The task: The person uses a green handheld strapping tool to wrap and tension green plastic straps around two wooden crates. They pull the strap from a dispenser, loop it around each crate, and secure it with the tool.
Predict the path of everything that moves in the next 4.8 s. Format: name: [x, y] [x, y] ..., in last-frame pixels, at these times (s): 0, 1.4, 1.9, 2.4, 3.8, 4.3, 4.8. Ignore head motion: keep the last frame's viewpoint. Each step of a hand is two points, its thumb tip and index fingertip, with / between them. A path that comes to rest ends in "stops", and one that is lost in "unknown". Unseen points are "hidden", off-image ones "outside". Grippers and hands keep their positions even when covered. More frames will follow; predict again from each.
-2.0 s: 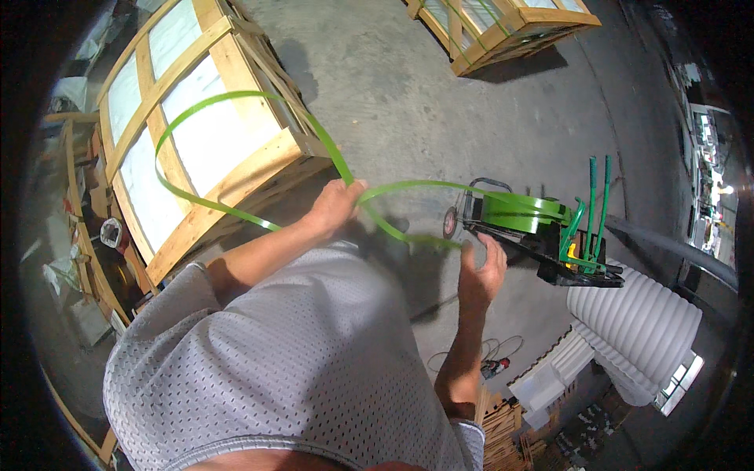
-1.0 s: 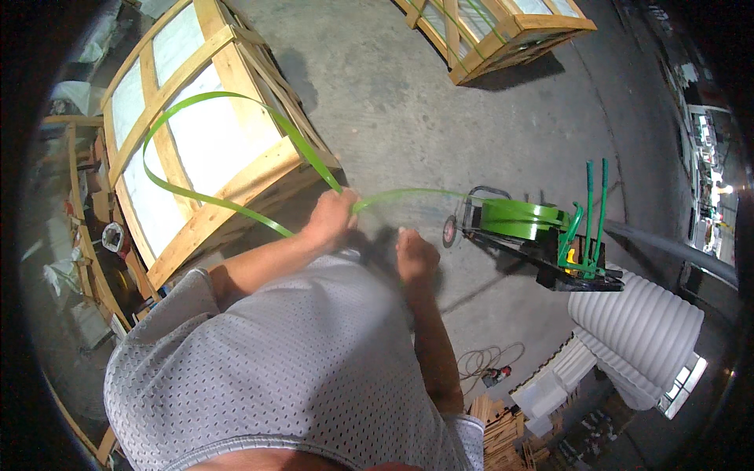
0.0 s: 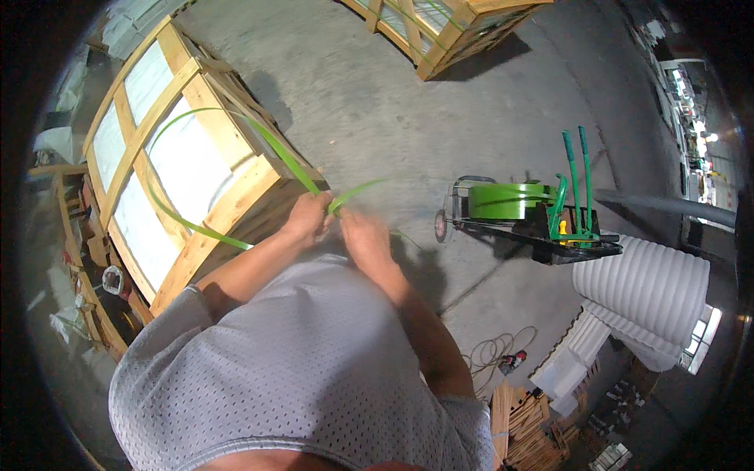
green plastic strap: [304, 178] [336, 185] [379, 84] [377, 189] [390, 179] [357, 177] [326, 113]
left hand: [329, 193]/[331, 209] [370, 77]/[350, 92] [359, 81]/[337, 81] [324, 73]/[309, 92] [286, 92]/[277, 108] [273, 100]/[268, 113] [261, 101]/[254, 113]
right hand: [346, 227]/[347, 214] [460, 304]/[464, 305] [439, 287]/[441, 289] [450, 239]/[452, 239] [471, 199]/[467, 197] [440, 212]/[441, 214] [425, 223]/[423, 230]

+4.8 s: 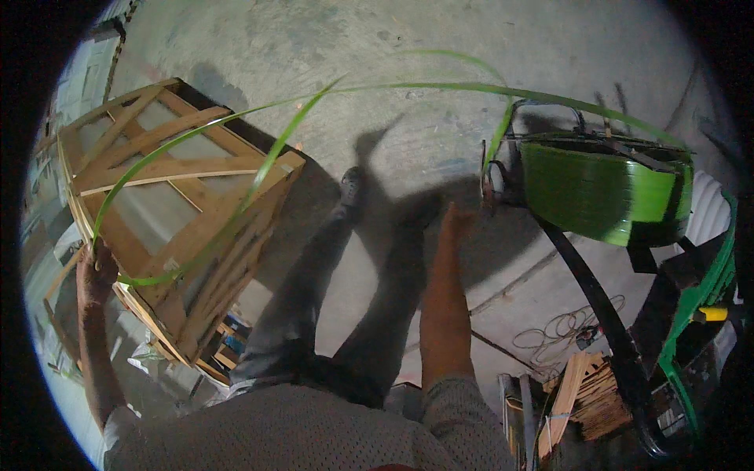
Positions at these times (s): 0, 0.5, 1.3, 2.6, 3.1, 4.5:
green plastic strap: [200, 130] [208, 85] [250, 161] [445, 254] [412, 260] [205, 378]
left hand: [91, 241]/[98, 254] [87, 246]/[94, 257] [76, 222]/[82, 243] [416, 296]/[418, 273] [370, 361]/[376, 352] [203, 400]/[208, 405]
right hand: [457, 199]/[458, 209] [438, 200]/[439, 203] [414, 268]/[422, 264] [359, 402]/[364, 400] [362, 410]/[367, 409] [340, 360]/[342, 355]

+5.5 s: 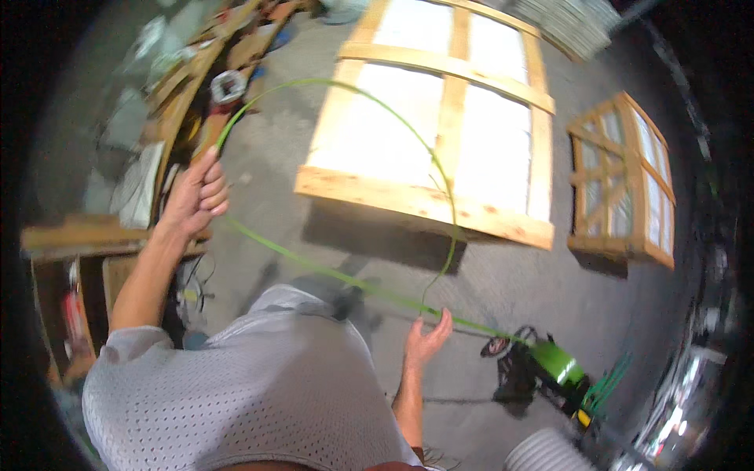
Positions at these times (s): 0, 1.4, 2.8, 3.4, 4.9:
green plastic strap: [330, 82] [139, 85] outside outside outside
left hand: [212, 143]/[203, 177] [108, 49]/[113, 59] outside outside outside/[259, 0]
right hand: [422, 318]/[436, 310] [166, 180]/[181, 191] outside outside outside

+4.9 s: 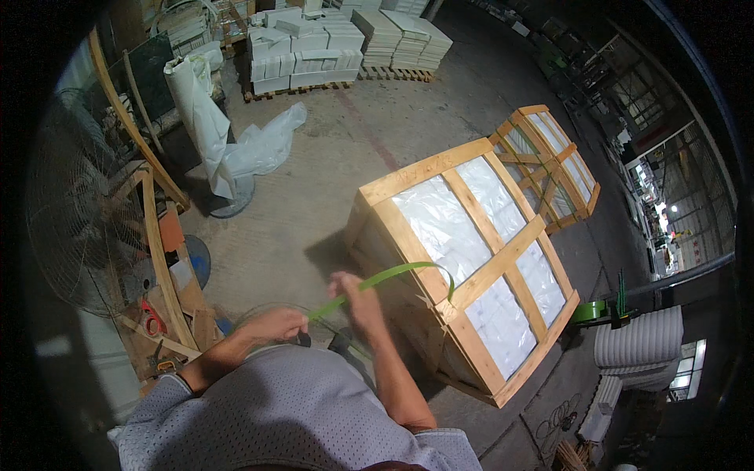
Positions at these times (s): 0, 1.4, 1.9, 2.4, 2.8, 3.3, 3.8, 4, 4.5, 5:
green plastic strap: [342, 300] [346, 298] [344, 300] [348, 306] [345, 302] [309, 310] [293, 308] [297, 298] [309, 298] [323, 290]
left hand: [300, 322]/[299, 335] [259, 318]/[251, 331] [255, 325]/[248, 335] [255, 328]/[246, 340] [256, 339]/[251, 346] [256, 371]/[257, 368] [268, 393]/[267, 391] [269, 389]/[269, 391] [280, 363]/[278, 368] [323, 318]/[321, 323]
right hand: [353, 279]/[346, 280] [413, 275]/[408, 270] [425, 273]/[418, 268] [421, 281]/[420, 277] [411, 276]/[407, 273] [344, 296]/[341, 299] [319, 326]/[317, 328] [329, 317]/[328, 322] [354, 302]/[352, 305] [338, 308]/[335, 310]

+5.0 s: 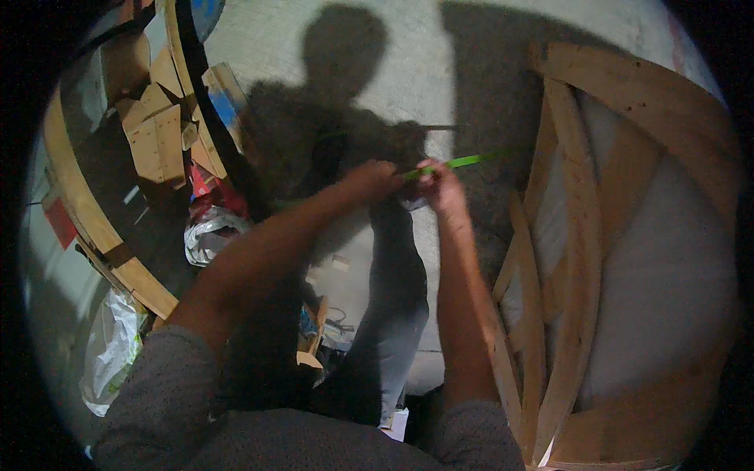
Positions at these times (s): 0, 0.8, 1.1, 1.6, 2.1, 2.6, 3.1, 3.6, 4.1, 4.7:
green plastic strap: [418, 173] [442, 134] [448, 134] [561, 324] stops
left hand: [394, 183]/[386, 184] [415, 138]/[409, 137] [506, 138]/[514, 127] [294, 181]/[294, 179] [214, 220]/[214, 213] [177, 185]/[180, 186] outside unknown
right hand: [442, 163]/[434, 163] [525, 150]/[517, 148] [471, 194]/[463, 190] [384, 265]/[378, 255] unknown

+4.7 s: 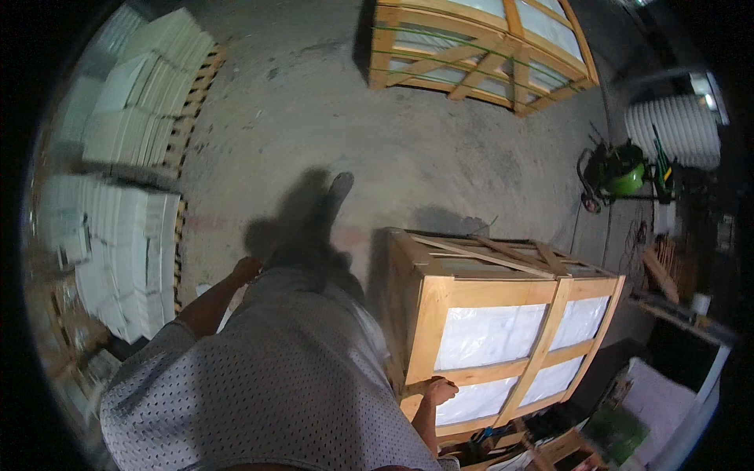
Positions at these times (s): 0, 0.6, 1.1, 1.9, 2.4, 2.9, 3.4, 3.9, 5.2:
green long-handled strapping tool: [660, 151] [660, 151] [660, 151] [660, 151] [660, 151] [661, 153] [663, 154] [659, 131] [645, 236]
left hand: [261, 268]/[261, 269] [356, 98]/[356, 95] [438, 103]/[434, 102] [559, 103]/[560, 103] [624, 123]/[623, 122] [653, 138]/[651, 134] [654, 139]/[651, 135] [644, 109]/[642, 104] [647, 202]/[645, 197]
right hand: [445, 378]/[448, 384] [454, 320]/[453, 329] [515, 230]/[513, 235] [546, 192]/[537, 191] [576, 212]/[571, 208] [588, 206]/[585, 205] [590, 183]/[583, 181] [593, 192]/[586, 187] [565, 158]/[560, 155]

